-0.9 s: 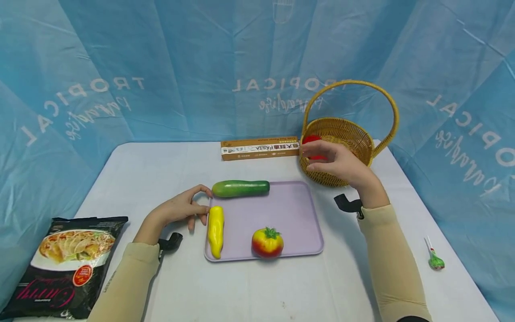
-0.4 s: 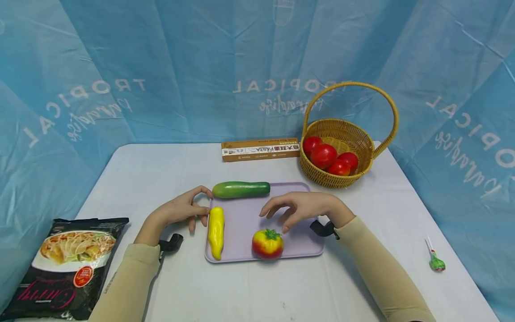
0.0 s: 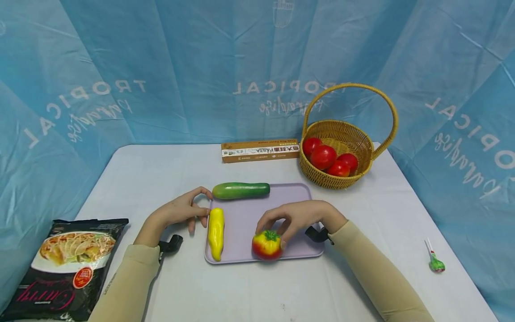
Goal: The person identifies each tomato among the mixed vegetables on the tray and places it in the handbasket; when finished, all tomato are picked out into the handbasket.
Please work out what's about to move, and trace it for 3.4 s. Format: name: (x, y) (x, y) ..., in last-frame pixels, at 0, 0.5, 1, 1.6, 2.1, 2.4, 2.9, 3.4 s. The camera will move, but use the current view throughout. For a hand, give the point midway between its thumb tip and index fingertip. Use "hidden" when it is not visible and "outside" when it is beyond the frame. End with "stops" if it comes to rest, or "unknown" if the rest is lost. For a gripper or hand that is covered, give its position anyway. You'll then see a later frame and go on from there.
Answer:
red and yellow tomato: (267, 245) (267, 246) (266, 245) (276, 207) (313, 152) (338, 137) (348, 142) (344, 148)
right hand: (263, 239) (262, 241) (261, 239) (274, 201) (314, 150) (339, 136) (345, 138) (338, 144)

